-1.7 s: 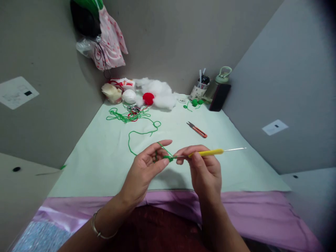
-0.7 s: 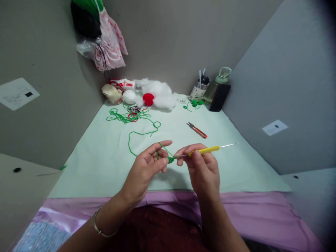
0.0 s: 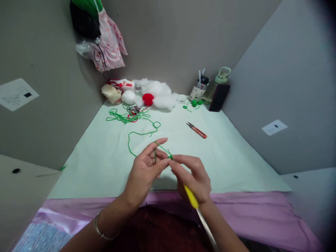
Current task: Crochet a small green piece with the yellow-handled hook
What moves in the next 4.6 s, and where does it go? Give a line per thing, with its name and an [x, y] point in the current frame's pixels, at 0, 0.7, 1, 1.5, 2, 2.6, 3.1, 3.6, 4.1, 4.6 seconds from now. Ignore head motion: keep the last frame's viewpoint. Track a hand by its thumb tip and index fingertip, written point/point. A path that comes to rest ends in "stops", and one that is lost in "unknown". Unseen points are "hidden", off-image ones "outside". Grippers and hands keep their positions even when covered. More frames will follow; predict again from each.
yellow-handled crochet hook: [190, 195] [185, 187] [202, 159] [208, 156] [201, 177] [206, 167] [205, 157] [210, 163] [210, 162] [209, 160]
left hand: [173, 159]/[167, 140] [171, 156]/[170, 142] [171, 158]/[171, 145] [170, 158]/[171, 145] [168, 155]/[170, 143] [168, 153]/[171, 144] [170, 157]/[170, 147] [170, 157]/[170, 146] [171, 158]/[170, 145] [174, 161]/[167, 137]
right hand: [174, 168]/[166, 163] [173, 166]/[168, 159] [184, 155]/[178, 157] [189, 155]/[182, 157] [178, 163]/[171, 159] [183, 159]/[177, 155] [188, 154]/[182, 154] [192, 158]/[184, 160] stops

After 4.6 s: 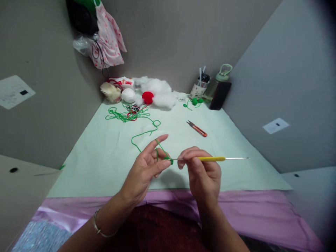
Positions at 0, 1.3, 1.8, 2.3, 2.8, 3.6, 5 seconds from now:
yellow-handled crochet hook: [209, 159] [198, 187] [203, 162] [200, 158] [208, 155] [213, 159] [182, 142]
small green crochet piece with trailing yarn: [169, 160] [170, 159] [169, 158] [171, 157] [168, 156] [167, 156] [162, 150]
left hand: [174, 160]/[167, 136] [174, 158]/[158, 131] [173, 157]/[166, 136] [171, 156]/[170, 141] [170, 156]/[170, 142] [168, 154]/[171, 152] [162, 143]/[157, 149]
right hand: [192, 157]/[184, 160] [177, 168]/[168, 163] [181, 157]/[174, 155] [183, 153]/[178, 153] [190, 151]/[183, 152] [195, 154]/[188, 155] [184, 128]/[183, 121]

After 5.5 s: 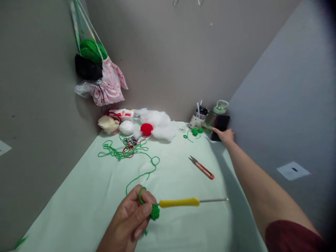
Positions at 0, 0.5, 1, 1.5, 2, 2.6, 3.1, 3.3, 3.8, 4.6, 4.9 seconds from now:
yellow-handled crochet hook: [180, 203] [181, 199] [194, 230] outside outside outside outside outside outside outside outside
small green crochet piece with trailing yarn: [154, 212] [156, 206] [162, 240] outside outside outside outside outside outside outside outside
left hand: [153, 197]/[148, 206] [155, 194]/[150, 203] [160, 220]/[155, 226] [190, 250]/[184, 250] outside/[185, 223] outside/[190, 227] outside/[179, 217] outside/[181, 217] outside/[181, 223] outside/[182, 228] outside/[179, 221]
right hand: [216, 126]/[222, 125] [217, 129]/[222, 128] [193, 166]/[189, 155] outside outside outside outside outside outside outside outside

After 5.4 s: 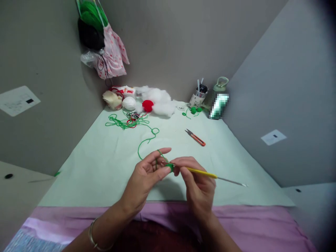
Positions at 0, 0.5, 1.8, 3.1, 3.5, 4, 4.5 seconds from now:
yellow-handled crochet hook: [202, 173] [199, 169] [201, 178] [191, 201] [206, 170] [214, 176] [191, 195]
right hand: [178, 168]/[171, 165] [182, 164]/[176, 165] [179, 171]/[172, 168] [179, 176]/[171, 170] [185, 165]/[179, 166] [194, 172]/[187, 173] [178, 174]/[172, 168]

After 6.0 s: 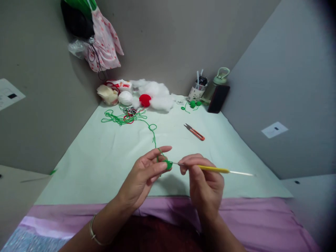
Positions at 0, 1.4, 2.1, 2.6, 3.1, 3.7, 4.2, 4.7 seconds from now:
yellow-handled crochet hook: [213, 169] [202, 165] [202, 163] [209, 161] [190, 201] [186, 195] [208, 162] [202, 166]
small green crochet piece with trailing yarn: [169, 165] [170, 165] [172, 167] [169, 166] [172, 165] [171, 162] [170, 164] [175, 169]
left hand: [170, 163]/[171, 148] [172, 165]/[172, 147] [176, 169]/[175, 152] [173, 168]/[172, 153] [174, 164]/[174, 150] [174, 162]/[174, 149] [172, 163]/[171, 148] [177, 170]/[177, 154]
right hand: [190, 165]/[183, 165] [183, 160]/[178, 160] [184, 160]/[179, 161] [192, 161]/[184, 164] [176, 175]/[169, 169] [177, 171]/[171, 164] [190, 159]/[184, 160] [184, 162]/[178, 163]

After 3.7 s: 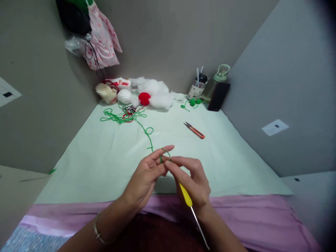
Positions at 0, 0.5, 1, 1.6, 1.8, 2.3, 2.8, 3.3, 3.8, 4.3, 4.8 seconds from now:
yellow-handled crochet hook: [185, 194] [207, 161] [201, 165] [208, 159] [206, 191] [204, 168] [206, 161] [203, 158] [204, 156] [186, 200] [207, 163]
small green crochet piece with trailing yarn: [170, 161] [169, 163] [174, 168] [168, 166] [167, 164] [172, 167] [171, 164] [169, 167] [171, 165] stops
left hand: [172, 161]/[173, 147] [170, 162]/[170, 146] [176, 169]/[176, 152] [172, 167]/[172, 153] [172, 166]/[170, 150] [176, 166]/[173, 148] [170, 161]/[170, 147] [171, 164]/[174, 149] [174, 165]/[173, 150] stops
right hand: [176, 170]/[169, 163] [189, 158]/[183, 158] [183, 161]/[177, 161] [192, 159]/[184, 161] [180, 172]/[171, 169] [185, 162]/[179, 162] [189, 159]/[184, 159] [192, 158]/[185, 160] [192, 155]/[184, 159] [176, 174]/[167, 169] [187, 160]/[180, 161]

